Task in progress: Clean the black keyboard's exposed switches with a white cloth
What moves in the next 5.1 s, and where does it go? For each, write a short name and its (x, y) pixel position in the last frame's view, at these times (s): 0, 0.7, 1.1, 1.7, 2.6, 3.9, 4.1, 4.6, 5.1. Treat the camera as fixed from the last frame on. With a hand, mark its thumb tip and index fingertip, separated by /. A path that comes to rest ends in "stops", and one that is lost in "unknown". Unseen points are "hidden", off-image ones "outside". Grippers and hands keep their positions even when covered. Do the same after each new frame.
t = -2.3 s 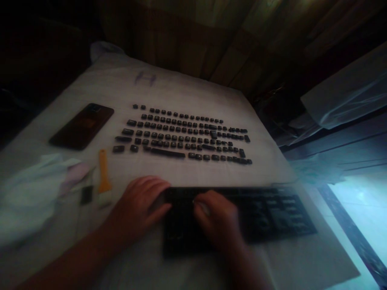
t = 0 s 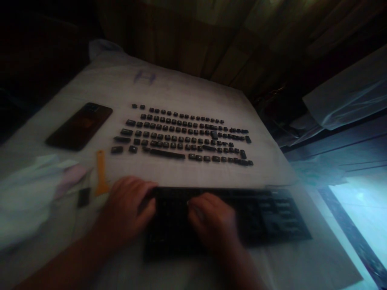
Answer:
small rolled white cloth: (196, 209) (196, 208) (196, 208) (196, 208) (203, 209) stops
right hand: (196, 204)/(188, 208) (197, 203)/(189, 208) (197, 202)/(189, 207) (197, 203)/(189, 207) (203, 204)/(196, 208) (206, 203)/(198, 207) stops

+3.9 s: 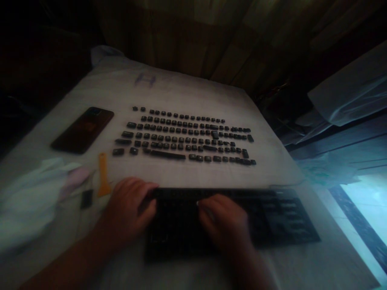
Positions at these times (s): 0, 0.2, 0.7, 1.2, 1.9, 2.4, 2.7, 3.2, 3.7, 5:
small rolled white cloth: (206, 209) (206, 210) (206, 209) (206, 210) (206, 210) (225, 206) (218, 210) (214, 210) stops
right hand: (206, 204)/(199, 208) (206, 203)/(198, 208) (206, 204)/(199, 210) (207, 204)/(200, 210) (207, 204)/(200, 209) (223, 201)/(216, 205) (218, 205)/(211, 209) (213, 204)/(206, 208) stops

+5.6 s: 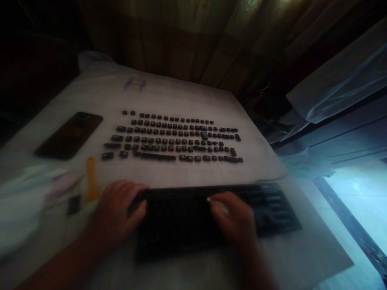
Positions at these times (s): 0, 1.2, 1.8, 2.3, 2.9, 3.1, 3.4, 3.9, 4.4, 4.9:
small rolled white cloth: (218, 205) (211, 205) stops
right hand: (217, 200)/(211, 203) (210, 199)/(205, 206) stops

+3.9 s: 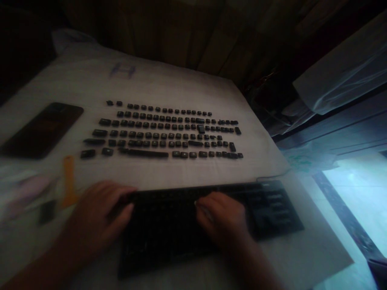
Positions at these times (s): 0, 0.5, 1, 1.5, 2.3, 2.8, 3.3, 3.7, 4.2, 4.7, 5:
black keyboard: (214, 221) (214, 220) (214, 220) (213, 220) (213, 220) (213, 220) (213, 220) (214, 219) (213, 220) (213, 221) (204, 222)
small rolled white cloth: (204, 209) (205, 209) (205, 209) (219, 204) (214, 206) (214, 206) (213, 207) (213, 207) (213, 207) (230, 201) (236, 204)
left hand: (129, 205)/(133, 192) (129, 205)/(134, 192) (131, 204)/(133, 192) (128, 205)/(132, 192) (128, 205)/(132, 192) (128, 205)/(131, 193) (128, 205)/(132, 192) (130, 204)/(133, 192) (129, 203)/(133, 192) (129, 205)/(134, 193) (119, 201)/(126, 188)
right hand: (202, 202)/(196, 207) (202, 202)/(197, 207) (203, 203)/(197, 206) (217, 198)/(211, 204) (213, 201)/(206, 207) (212, 201)/(205, 206) (211, 201)/(205, 206) (212, 201)/(206, 207) (211, 201)/(205, 206) (226, 195)/(220, 199) (229, 198)/(224, 202)

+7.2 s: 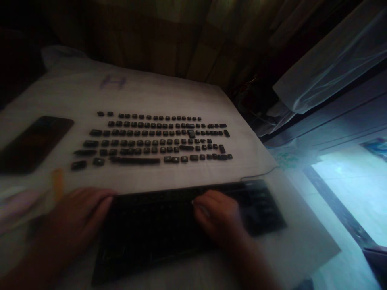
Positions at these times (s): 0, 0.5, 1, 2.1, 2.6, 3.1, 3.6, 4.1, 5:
small rolled white cloth: (202, 209) (202, 208) (201, 208) (203, 207) (202, 207) (204, 207) (216, 202) (212, 204) (211, 205)
right hand: (200, 202)/(194, 208) (200, 202)/(194, 206) (200, 202)/(194, 206) (200, 201)/(195, 206) (200, 201)/(195, 206) (202, 201)/(196, 206) (212, 197)/(207, 201) (209, 199)/(203, 204) (207, 200)/(203, 204)

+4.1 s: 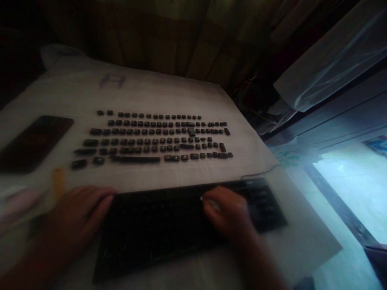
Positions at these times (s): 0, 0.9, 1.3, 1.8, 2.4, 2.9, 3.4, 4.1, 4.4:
black keyboard: (197, 221) (197, 221) (196, 220) (197, 221) (207, 222) (201, 217) (200, 220) stops
small rolled white cloth: (212, 203) (211, 204) (211, 204) (211, 205) (208, 202) (206, 201) (230, 198) (217, 203) (217, 203)
left hand: (109, 199)/(113, 195) (109, 200)/(112, 195) (109, 200)/(113, 195) (109, 199)/(114, 194) (129, 211)/(132, 195) (190, 244)/(186, 194) (193, 245)/(197, 217) (194, 253)/(209, 244) (199, 254)/(210, 244)
right hand: (209, 198)/(203, 202) (207, 198)/(202, 203) (207, 200)/(203, 204) (207, 199)/(202, 203) (205, 199)/(200, 200) (206, 200)/(201, 201) (225, 194)/(220, 199) (215, 198)/(210, 202) (215, 198)/(210, 202)

